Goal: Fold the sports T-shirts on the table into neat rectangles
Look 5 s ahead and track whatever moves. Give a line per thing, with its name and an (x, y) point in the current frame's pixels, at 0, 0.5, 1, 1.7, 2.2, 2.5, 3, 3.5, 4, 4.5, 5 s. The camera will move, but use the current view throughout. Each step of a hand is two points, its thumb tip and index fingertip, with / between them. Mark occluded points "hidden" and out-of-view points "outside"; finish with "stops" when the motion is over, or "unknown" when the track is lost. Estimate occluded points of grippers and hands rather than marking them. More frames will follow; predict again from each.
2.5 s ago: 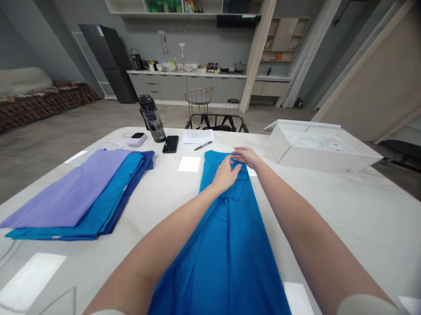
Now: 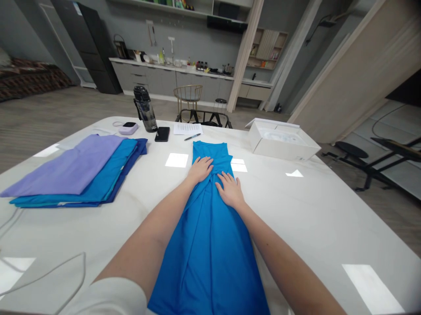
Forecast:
turquoise blue T-shirt: (210, 219) (208, 221) (209, 230) (212, 229) (218, 224) (218, 223) (216, 225) (217, 227) (217, 220) (215, 193) (217, 189)
left hand: (212, 166)/(214, 160) (196, 201)/(195, 194) (162, 245)/(160, 245) (174, 306)/(177, 292) outside (196, 281)/(206, 279) (189, 303)/(203, 299) outside (193, 286)/(202, 280) (202, 201)/(199, 193) (203, 194)/(201, 194)
right hand: (217, 184)/(217, 175) (218, 183)/(218, 177) (192, 210)/(187, 205) (197, 223)/(190, 220) (223, 241)/(215, 235) (217, 258)/(216, 243) (233, 293)/(225, 277) (273, 306)/(262, 304) (266, 289)/(257, 284) (235, 200)/(240, 210) (242, 199)/(240, 201)

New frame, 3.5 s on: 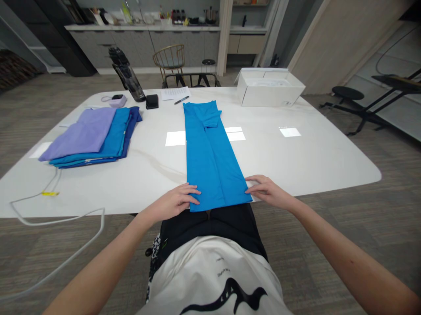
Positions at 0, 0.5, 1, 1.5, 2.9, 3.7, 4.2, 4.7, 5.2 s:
turquoise blue T-shirt: (210, 157) (209, 150) (208, 139) (208, 133) (206, 128) (204, 128) (204, 126) (203, 120) (203, 120)
left hand: (191, 203)/(200, 206) (196, 181)/(202, 182) (197, 143)/(194, 141) (194, 132)/(194, 135) (185, 102)/(184, 95) (202, 108)/(200, 104) (203, 107)/(203, 106) (205, 130)/(204, 124) (199, 143)/(196, 135)
right hand: (252, 192)/(246, 194) (244, 178)/(240, 180) (224, 139)/(230, 148) (228, 134)/(227, 138) (214, 100)/(215, 96) (203, 110)/(205, 106) unknown

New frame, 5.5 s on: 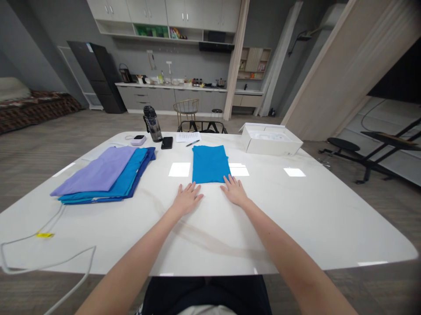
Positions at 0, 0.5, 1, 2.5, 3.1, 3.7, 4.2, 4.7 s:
turquoise blue T-shirt: (210, 164) (211, 164) (223, 170) (314, 189) stops
lavender printed T-shirt: (99, 171) (99, 171) (99, 171) (99, 171) (99, 171) (102, 172) (129, 161) (208, 176)
left hand: (201, 195)/(201, 186) (205, 192)/(203, 179) (217, 184)/(213, 174) (278, 191)/(281, 187) (174, 167)/(177, 163) (105, 165)/(104, 166) (166, 157)/(168, 157) (232, 193)/(230, 195)
right hand: (221, 186)/(225, 177) (226, 177)/(230, 180) (251, 178)/(253, 183) (295, 195)/(296, 193) (194, 182)/(193, 183) (198, 181)/(199, 184) (229, 181)/(229, 185) (233, 181)/(231, 177)

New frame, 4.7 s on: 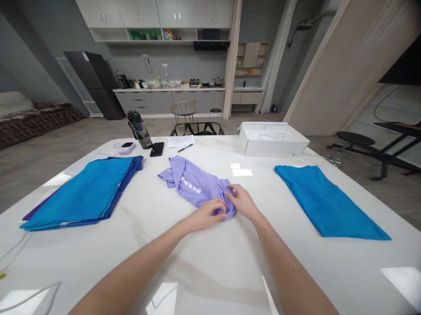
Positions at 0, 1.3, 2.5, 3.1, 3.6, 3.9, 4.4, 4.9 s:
lavender printed T-shirt: (199, 186) (206, 217) (197, 207) (201, 199) (201, 201) (207, 195) stops
left hand: (223, 210)/(222, 212) (195, 170)/(191, 164) (181, 172)/(181, 172) (160, 169)/(159, 166) (186, 177)/(184, 170) (178, 179)/(176, 173) (180, 177)/(180, 169) (188, 180)/(178, 171)
right hand: (227, 193)/(225, 188) (201, 242)/(198, 242) (196, 169)/(199, 171) (230, 168)/(231, 168) (204, 167)/(205, 168) (256, 158)/(255, 161) (255, 169)/(255, 161) (245, 166)/(248, 164)

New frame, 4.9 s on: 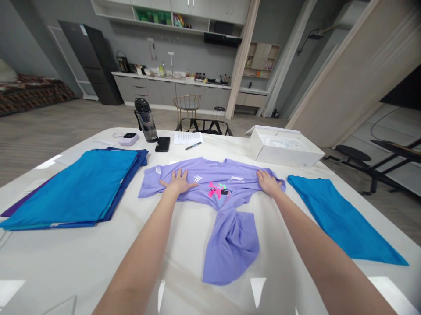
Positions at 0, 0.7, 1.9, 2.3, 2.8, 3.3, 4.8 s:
lavender printed T-shirt: (222, 201) (222, 200) (220, 191) (219, 189) (222, 192) (225, 197) (224, 222)
left hand: (198, 182)/(186, 170) (194, 172)/(186, 165) (196, 160)/(193, 155) (215, 189)/(215, 185) (218, 234)/(220, 217) (235, 240)/(223, 216) (176, 250)/(174, 233)
right hand: (258, 172)/(260, 170) (231, 172)/(235, 166) (220, 196)/(219, 187) (220, 194)/(220, 184) (230, 205)/(224, 195) (247, 227)/(244, 225) (259, 283)/(258, 280)

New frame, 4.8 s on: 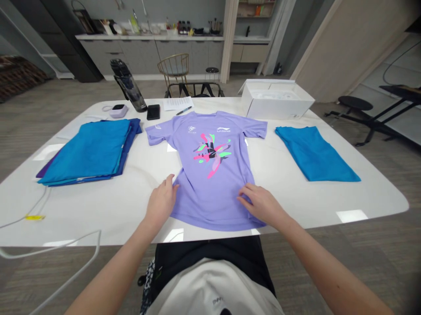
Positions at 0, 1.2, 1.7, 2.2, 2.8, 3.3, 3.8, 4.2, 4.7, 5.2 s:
lavender printed T-shirt: (212, 164) (209, 171) (210, 173) (211, 176) (212, 175) (211, 174) (211, 170) (210, 165) stops
left hand: (177, 186)/(174, 177) (167, 207)/(159, 199) (160, 206)/(161, 199) (190, 194)/(190, 181) (201, 165)/(199, 155) (188, 148)/(182, 140) (181, 130)/(171, 128) (182, 125)/(171, 122) (201, 130)/(197, 125) (206, 134)/(201, 128)
right hand: (239, 198)/(239, 198) (264, 196)/(272, 193) (275, 209)/(274, 202) (251, 187)/(249, 182) (230, 166)/(230, 156) (237, 147)/(245, 139) (232, 124)/(236, 125) (228, 122)/(236, 119) unknown

